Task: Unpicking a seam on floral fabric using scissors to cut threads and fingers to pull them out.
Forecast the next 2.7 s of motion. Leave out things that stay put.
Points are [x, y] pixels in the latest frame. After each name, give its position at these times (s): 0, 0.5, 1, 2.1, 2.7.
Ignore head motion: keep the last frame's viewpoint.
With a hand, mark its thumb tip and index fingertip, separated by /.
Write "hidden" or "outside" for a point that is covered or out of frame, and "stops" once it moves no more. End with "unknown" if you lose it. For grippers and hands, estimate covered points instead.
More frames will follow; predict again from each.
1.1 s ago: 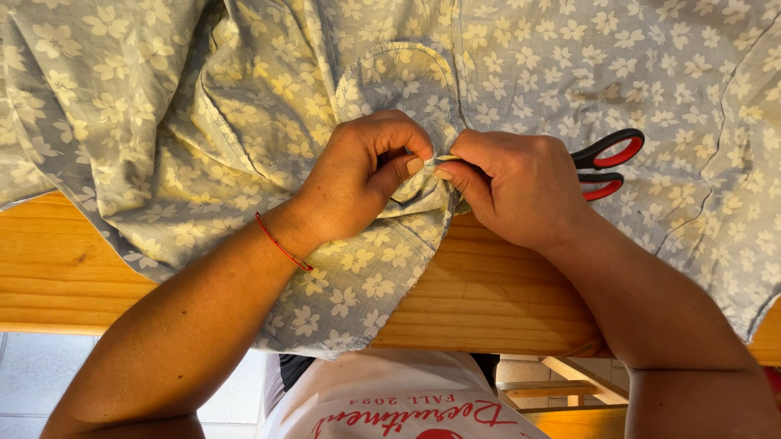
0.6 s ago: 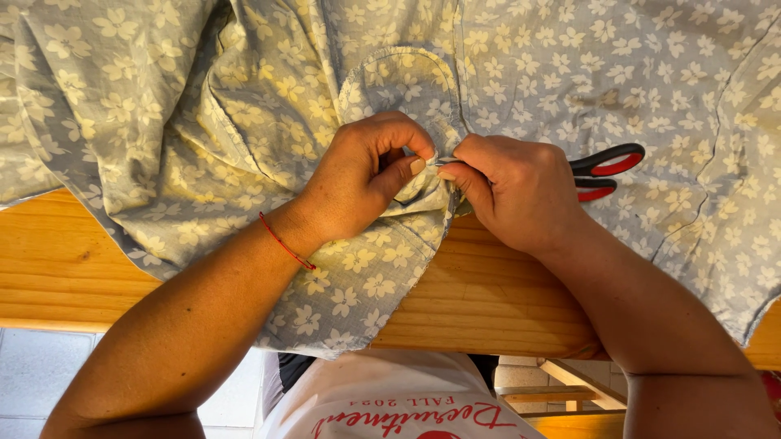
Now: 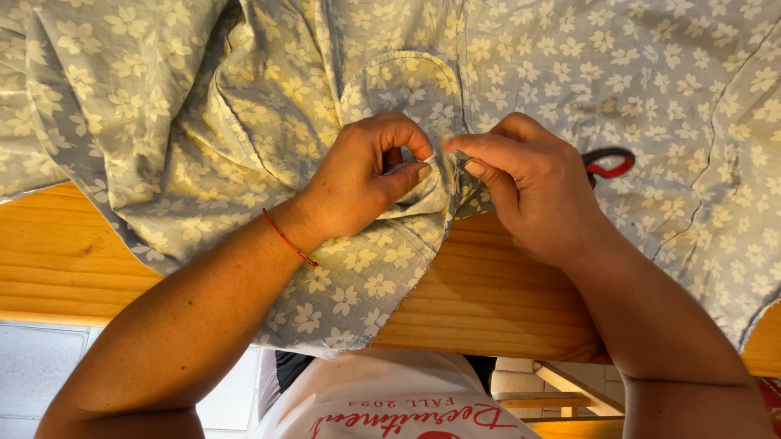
red and black scissors: [582, 168] [580, 176] [580, 185] [587, 190] [603, 183]
left hand: [428, 168]/[428, 163] [430, 170]/[433, 161] [434, 174]/[432, 166] [440, 176]/[434, 178] [437, 163]/[433, 161]
right hand: [478, 158]/[449, 141] [453, 167]/[457, 178] [452, 173]/[458, 181] [464, 168]/[473, 181] [468, 172]/[476, 167]

